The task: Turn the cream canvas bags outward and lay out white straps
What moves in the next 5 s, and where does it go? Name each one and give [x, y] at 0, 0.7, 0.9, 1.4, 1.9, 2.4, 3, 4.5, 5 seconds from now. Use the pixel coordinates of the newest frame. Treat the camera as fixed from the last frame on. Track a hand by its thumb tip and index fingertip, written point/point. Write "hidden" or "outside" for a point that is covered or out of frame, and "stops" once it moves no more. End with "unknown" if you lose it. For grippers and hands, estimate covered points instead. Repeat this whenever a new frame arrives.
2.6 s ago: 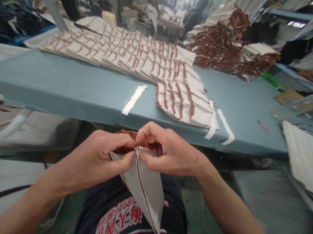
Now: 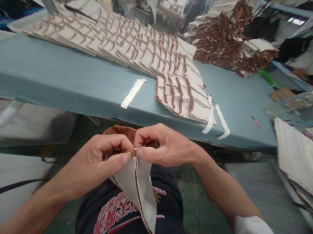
cream canvas bag with brown lining: [135, 173] [137, 173] [136, 174] [133, 175] [133, 176] [131, 178] [129, 179] [130, 172] [132, 172]
left hand: [133, 156]/[125, 166] [129, 158]/[128, 166] [128, 159]/[125, 166] [130, 159]/[122, 171] [128, 162]/[121, 173] [126, 163]/[116, 174] [116, 157]/[111, 171] [123, 153]/[123, 165] [128, 151]/[111, 170]
right hand: [137, 157]/[143, 157] [137, 154]/[142, 155] [135, 159]/[140, 158] [134, 164]/[141, 160] [133, 164]/[140, 164] [131, 165]/[138, 166] [132, 162]/[137, 163] [133, 151]/[134, 161] [134, 152]/[137, 162]

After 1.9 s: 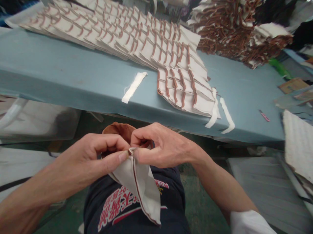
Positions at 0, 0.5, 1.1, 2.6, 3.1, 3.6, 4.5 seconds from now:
left hand: [129, 155]/[123, 166] [127, 156]/[118, 167] [117, 151]/[113, 164] [124, 146]/[124, 158] [129, 145]/[113, 163] unknown
right hand: [134, 158]/[142, 157] [132, 158]/[139, 159] [133, 155]/[138, 156] [134, 145]/[136, 155] [135, 145]/[139, 156] [130, 156]/[141, 157] [129, 157]/[142, 157]

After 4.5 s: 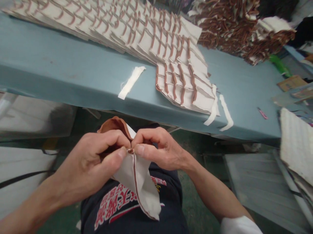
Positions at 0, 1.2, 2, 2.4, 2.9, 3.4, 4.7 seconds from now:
cream canvas bag with brown lining: [133, 166] [132, 166] [134, 166] [134, 164] [134, 166] [133, 166] [120, 160]
left hand: [121, 147]/[124, 162] [127, 148]/[135, 159] [123, 145]/[126, 157] [127, 145]/[129, 156] [127, 148]/[126, 160] [121, 146]/[114, 156] [108, 146]/[105, 158]
right hand: [124, 158]/[138, 157] [118, 160]/[137, 153] [131, 150]/[135, 150] [133, 142]/[129, 150] [135, 147]/[136, 152] [130, 141]/[133, 146] [123, 153]/[118, 142]

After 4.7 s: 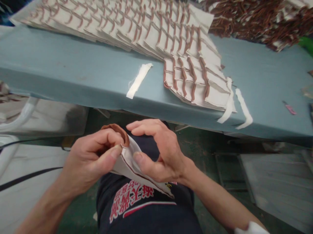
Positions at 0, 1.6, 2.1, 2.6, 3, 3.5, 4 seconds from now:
cream canvas bag with brown lining: [131, 161] [129, 161] [129, 165] [129, 168] [130, 162] [134, 168] [137, 164]
left hand: [119, 147]/[116, 159] [114, 146]/[119, 154] [101, 156]/[125, 158] unknown
right hand: [135, 155]/[130, 144] [128, 156]/[128, 147] [125, 154]/[134, 158] [132, 168]/[136, 165] [140, 163]/[142, 164] [139, 166]/[146, 167] [143, 177]/[148, 178]

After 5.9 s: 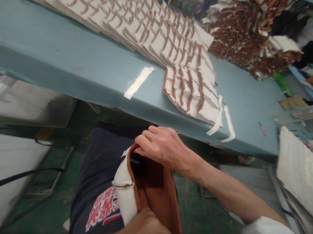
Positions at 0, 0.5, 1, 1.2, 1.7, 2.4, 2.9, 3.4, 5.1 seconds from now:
cream canvas bag with brown lining: [147, 190] [150, 184] [110, 157] [110, 153] [129, 136] [133, 139] [132, 140] [125, 146] [132, 146]
right hand: [134, 142]/[142, 146] [143, 138]/[145, 138] [121, 160]/[124, 155] [124, 158]/[125, 162] [144, 147]/[138, 155] [145, 158]/[148, 155] [143, 154]/[146, 151] [128, 156]/[137, 154] [138, 150]/[140, 153]

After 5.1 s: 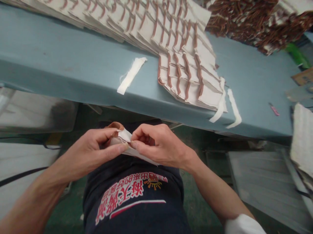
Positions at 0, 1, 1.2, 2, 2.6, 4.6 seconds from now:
cream canvas bag with brown lining: [126, 142] [125, 138] [129, 140] [133, 141] [136, 144] [139, 143]
left hand: [125, 144]/[120, 151] [121, 141]/[118, 137] [126, 146]/[126, 149] [131, 147]/[132, 154] [137, 152]/[136, 163] [147, 149]/[135, 161]
right hand: [132, 145]/[134, 148] [133, 141]/[135, 145] [133, 142]/[135, 147] [136, 145]/[138, 148] [142, 151]/[145, 152] [145, 151]/[150, 152]

